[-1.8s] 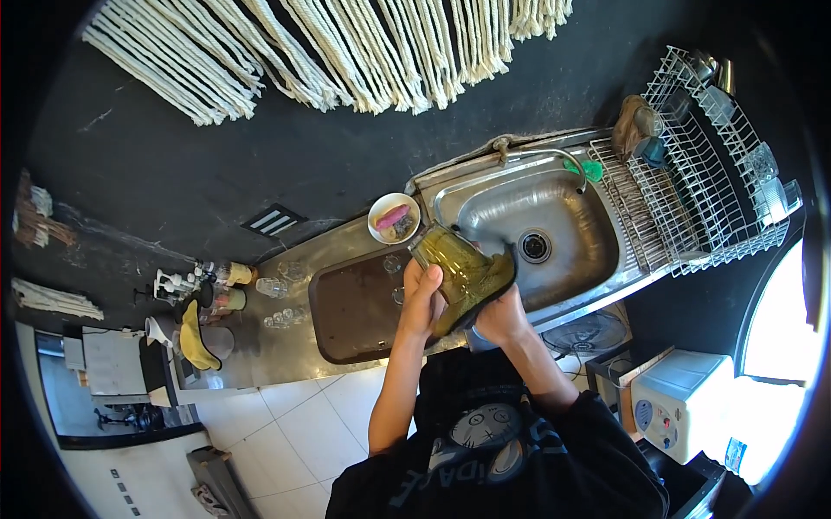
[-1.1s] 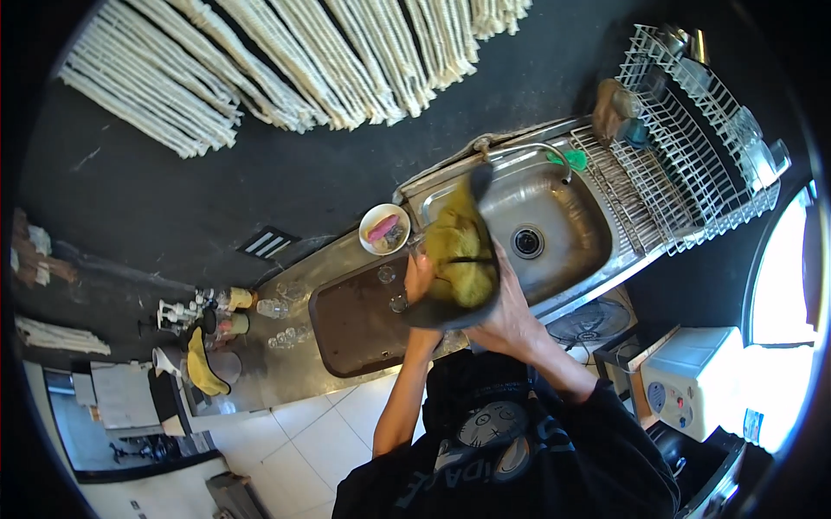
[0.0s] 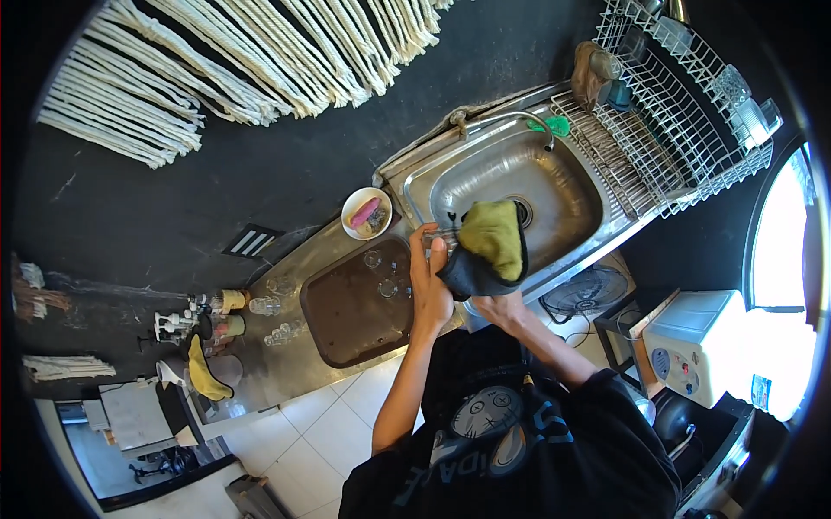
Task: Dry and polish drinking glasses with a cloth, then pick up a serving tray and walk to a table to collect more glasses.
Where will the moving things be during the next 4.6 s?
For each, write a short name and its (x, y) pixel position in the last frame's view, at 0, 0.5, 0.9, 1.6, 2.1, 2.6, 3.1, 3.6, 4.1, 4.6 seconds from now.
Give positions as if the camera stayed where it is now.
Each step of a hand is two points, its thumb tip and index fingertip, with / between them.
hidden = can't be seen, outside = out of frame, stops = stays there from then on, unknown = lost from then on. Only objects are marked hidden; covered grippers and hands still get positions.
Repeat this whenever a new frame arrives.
yellow and dark grey cloth: (487, 249) (463, 247) (484, 244) (497, 260) (499, 269) (448, 244) (473, 241) (454, 298) (442, 287) (443, 276)
clear faceted drinking glass: (441, 247) (431, 262) (434, 263) (442, 273) (440, 270) (436, 281) (432, 292) (438, 306) (426, 284) (422, 269)
left hand: (434, 239)/(435, 228) (452, 264)/(426, 224) (460, 276)/(431, 223) (471, 282)/(422, 222) (454, 304)/(396, 231) (397, 288)/(402, 233) (473, 310)/(392, 227) (460, 340)/(422, 223) (373, 244)/(363, 224) (388, 247)/(408, 225)
right hand: (467, 270)/(467, 243) (459, 230)/(437, 240) (480, 242)/(470, 228) (471, 254)/(469, 222) (469, 271)/(468, 242) (443, 278)/(435, 247) (462, 270)/(473, 266) (460, 334)/(462, 332) (421, 365)/(403, 280) (423, 353)/(408, 265)

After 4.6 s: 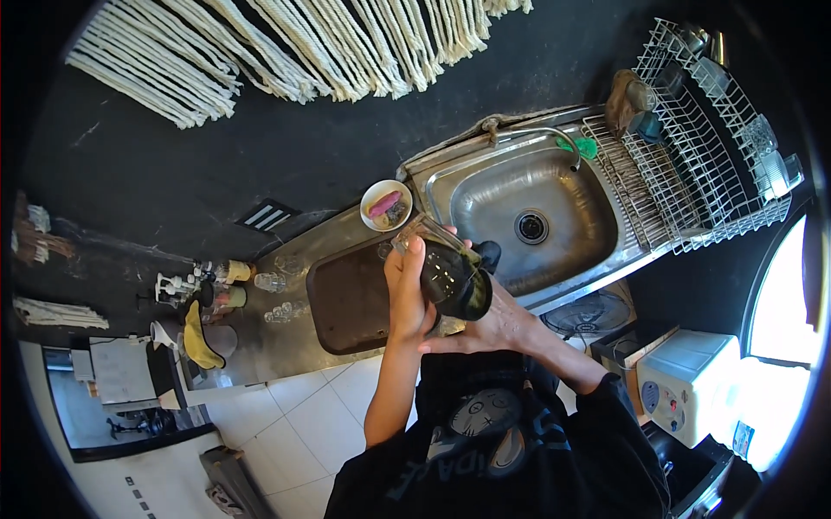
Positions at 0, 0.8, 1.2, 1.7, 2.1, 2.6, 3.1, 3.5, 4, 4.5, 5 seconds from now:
yellow and dark grey cloth: (461, 279) (451, 291) (423, 280) (370, 261) (381, 283) (357, 276) (296, 311) (309, 308) (310, 308) (314, 300) (295, 283)
clear faceted drinking glass: (441, 269) (425, 264) (370, 252) (342, 290) (338, 300) (321, 299) (289, 307) (311, 296) (315, 297) (312, 286) (337, 329)
left hand: (411, 242)/(433, 223) (399, 272)/(420, 219) (362, 258)/(351, 224) (351, 288)/(337, 263) (358, 320)/(325, 271) (313, 291)/(325, 269) (277, 306)/(293, 273) (305, 295)/(304, 273) (303, 294)/(315, 271) (295, 289)/(312, 279) (318, 312)/(335, 304)
right hand: (429, 352)/(428, 263) (505, 268)/(444, 245) (447, 287)/(413, 253) (371, 258)/(371, 262) (400, 272)/(371, 260) (363, 265)/(368, 269) (285, 327)/(299, 307) (291, 339)/(306, 304) (292, 342)/(303, 302) (302, 322)/(312, 299) (300, 300)/(301, 274)

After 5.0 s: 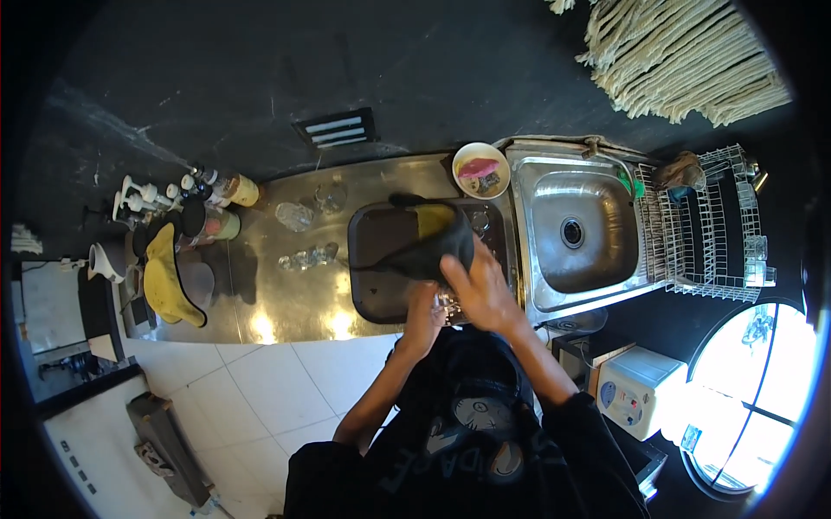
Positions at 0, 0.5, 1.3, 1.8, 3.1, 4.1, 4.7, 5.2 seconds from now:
yellow and dark grey cloth: (432, 241) (405, 261) (442, 299) (436, 294) (518, 285) (524, 284) (532, 282) (532, 289)
clear faceted drinking glass: (445, 304) (430, 288) (403, 259) (428, 270) (314, 197) (331, 176) stops
clear textured drinking glass: (295, 217) (295, 217) (295, 217) (295, 217) (295, 217) (295, 217) (294, 205) (287, 184)
left hand: (423, 280)/(441, 271) (387, 269)/(405, 252) (366, 266)/(400, 236) (376, 272)/(396, 233) (328, 190)/(299, 186) (342, 188)/(309, 180) (301, 212)/(282, 198) (293, 189)/(269, 177)
right hand: (442, 268)/(445, 233) (424, 305)/(420, 277) (455, 311)/(441, 299) (417, 346)/(419, 303) (559, 282)/(540, 263) (566, 280)/(548, 263) (571, 281)/(554, 264) (572, 293)/(558, 275)

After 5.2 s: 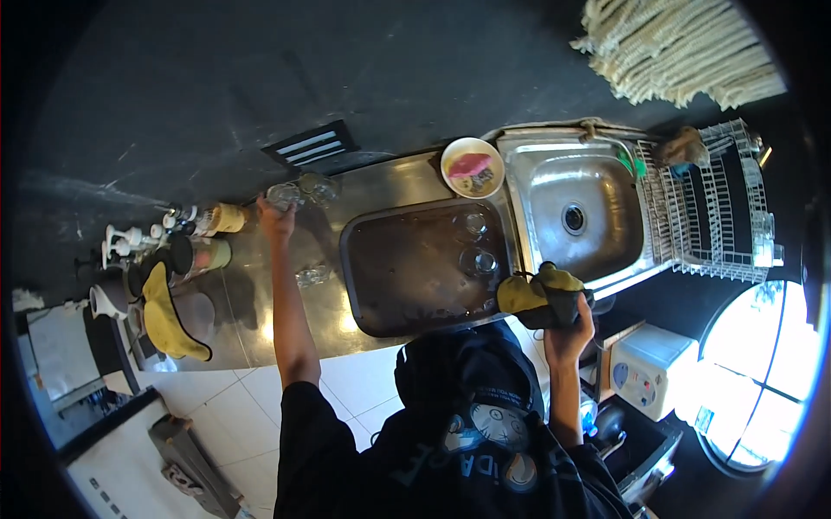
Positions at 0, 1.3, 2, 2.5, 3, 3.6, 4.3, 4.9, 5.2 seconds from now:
yellow and dark grey cloth: (543, 296) (569, 299) (621, 286) (632, 280) (642, 285) (633, 299) (662, 323) (661, 315) (668, 325)
clear textured drinking glass: (283, 197) (299, 191) stops
clear faceted drinking glass: (479, 262) (587, 290) (649, 280) (646, 274) (677, 292) (690, 314) (706, 341) (699, 333) (708, 325)
left hand: (290, 200)/(265, 191) (560, 264)/(554, 239) (639, 266)/(623, 225) (640, 257)/(628, 225) (665, 296)/(659, 251) (678, 338)/(672, 271) (693, 366)/(682, 281) (683, 354)/(681, 278) (697, 346)/(688, 281)
right hand: (584, 299)/(569, 279) (564, 343)/(553, 289) (619, 347)/(604, 283) (621, 329)/(619, 279) (624, 337)/(628, 284) (604, 355)/(608, 325) (628, 378)/(649, 343) (618, 376)/(649, 326) (628, 375)/(658, 329)

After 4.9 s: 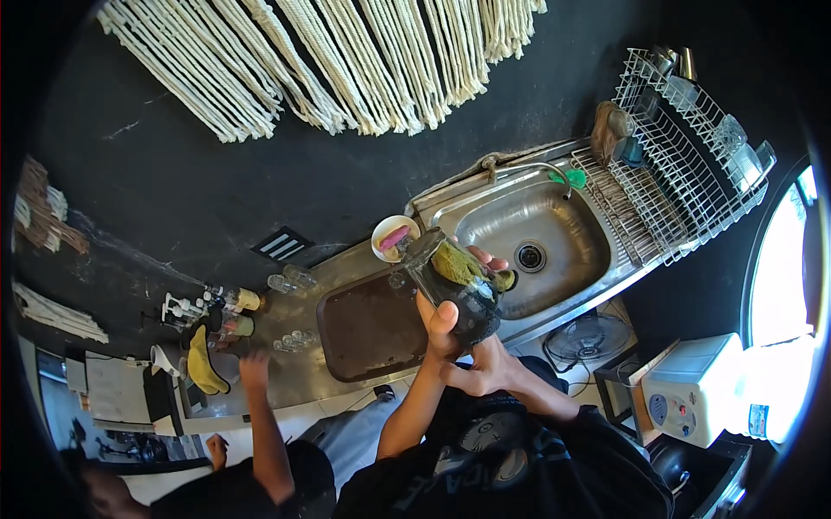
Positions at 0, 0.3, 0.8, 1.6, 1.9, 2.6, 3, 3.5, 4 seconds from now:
yellow and dark grey cloth: (470, 288) (504, 298) (581, 262) (596, 288) (585, 248) (599, 261) (604, 270) (609, 297) (623, 266)
clear faceted drinking glass: (445, 275) (469, 263) (527, 274) (574, 259) (562, 260) (566, 253) (596, 248) (605, 266) hidden
left hand: (450, 309)/(459, 239) (482, 295)/(480, 239) (541, 278)/(544, 260) (559, 252)/(564, 228) (571, 265)/(567, 227) (552, 237)/(558, 221) (597, 249)/(592, 211) (619, 304)/(612, 238) (617, 282)/(620, 242)
right hand: (445, 365)/(434, 299) (463, 364)/(470, 303) (564, 308)/(561, 257) (590, 285)/(594, 272) (571, 260)/(570, 254) (605, 250)/(591, 244) (628, 257)/(611, 249) (610, 282)/(623, 269) (605, 268)/(608, 267)

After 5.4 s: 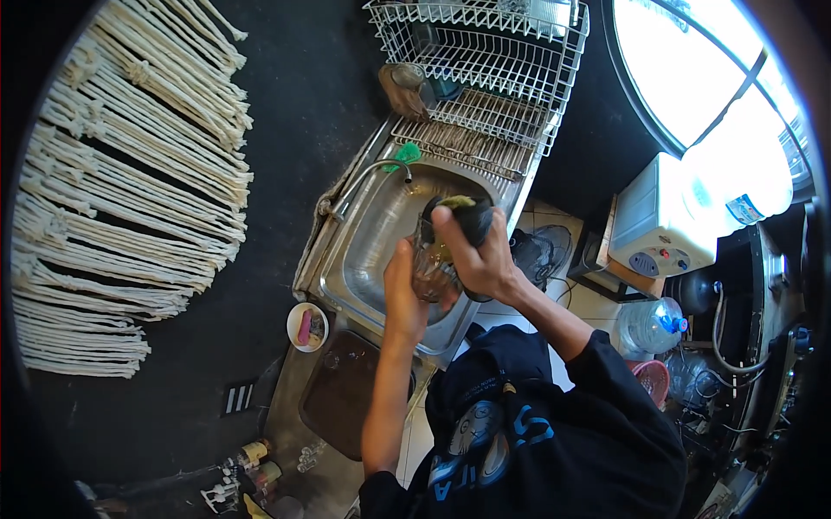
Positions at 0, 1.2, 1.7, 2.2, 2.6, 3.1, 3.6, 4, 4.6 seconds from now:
yellow and dark grey cloth: (465, 223) (387, 302) (326, 392) (282, 402) (274, 412) (289, 420) (254, 438) (294, 416) (293, 429)
clear faceted drinking glass: (435, 266) (364, 320) (312, 382) (278, 415) (289, 425) (279, 428) (288, 449) (292, 442) (298, 445)
left hand: (405, 245)/(438, 244) (320, 311)/(354, 284) (299, 371)/(315, 372) (288, 416)/(266, 410) (275, 424)/(288, 420) (296, 434)/(262, 418) (296, 441)/(273, 425) (304, 446)/(282, 429) (303, 450)/(287, 429)
right hand: (439, 214)/(443, 233) (380, 364)/(369, 305) (319, 424)/(323, 386) (256, 387)/(266, 382) (266, 423)/(273, 415) (259, 406)/(276, 392) (268, 448)/(257, 438) (277, 415)/(280, 396) (277, 435)/(281, 416)

